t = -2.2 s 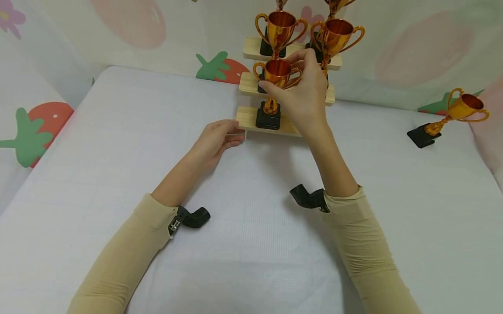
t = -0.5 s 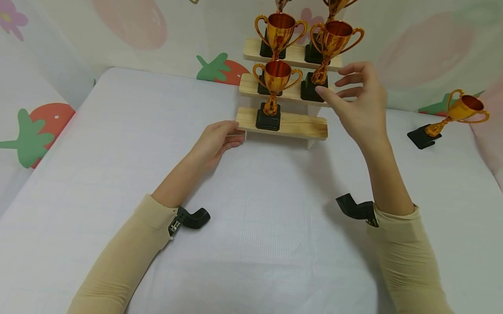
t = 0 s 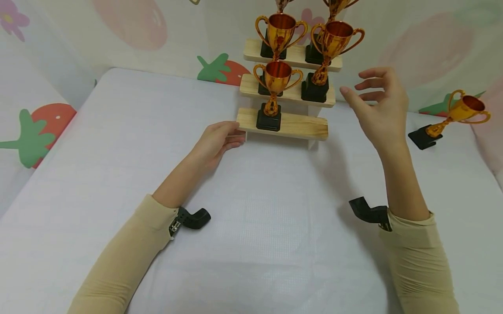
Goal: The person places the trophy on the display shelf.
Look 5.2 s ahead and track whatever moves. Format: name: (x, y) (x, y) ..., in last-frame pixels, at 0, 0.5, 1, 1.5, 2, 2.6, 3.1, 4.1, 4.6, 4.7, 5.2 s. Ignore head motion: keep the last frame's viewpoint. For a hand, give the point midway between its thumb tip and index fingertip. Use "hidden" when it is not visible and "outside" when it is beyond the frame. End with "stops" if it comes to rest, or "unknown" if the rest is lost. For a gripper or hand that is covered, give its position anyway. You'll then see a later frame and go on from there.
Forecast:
right hand: (340, 87) (358, 83) (386, 79) (409, 79) (429, 79) (463, 80) (471, 86) (461, 100) (456, 104) (455, 104) (449, 102)

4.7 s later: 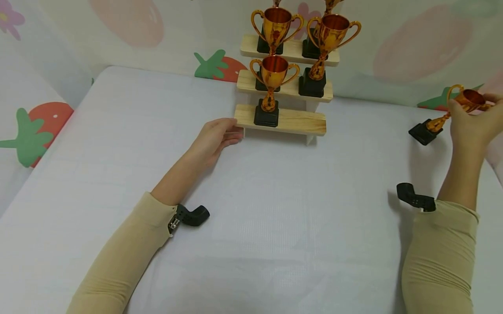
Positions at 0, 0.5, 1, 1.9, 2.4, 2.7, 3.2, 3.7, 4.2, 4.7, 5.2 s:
small gold trophy with black base: (449, 115) (445, 113) (434, 109) (412, 99) (404, 94) (397, 93) (391, 91) (381, 92) (368, 93) (353, 94) (340, 94)
right hand: (454, 97) (447, 96) (434, 95) (408, 88) (401, 83) (396, 81) (389, 79) (380, 79) (365, 79) (350, 79) (337, 79)

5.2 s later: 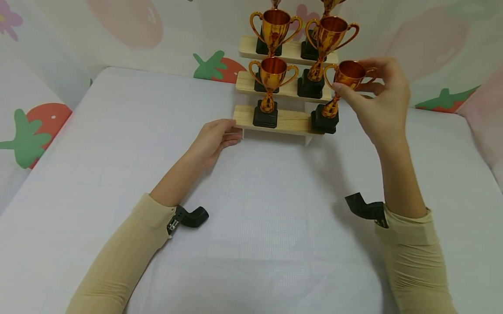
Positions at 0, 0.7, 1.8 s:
small gold trophy with black base: (338, 95) (321, 95) (316, 95)
right hand: (335, 80) (318, 82) (314, 83)

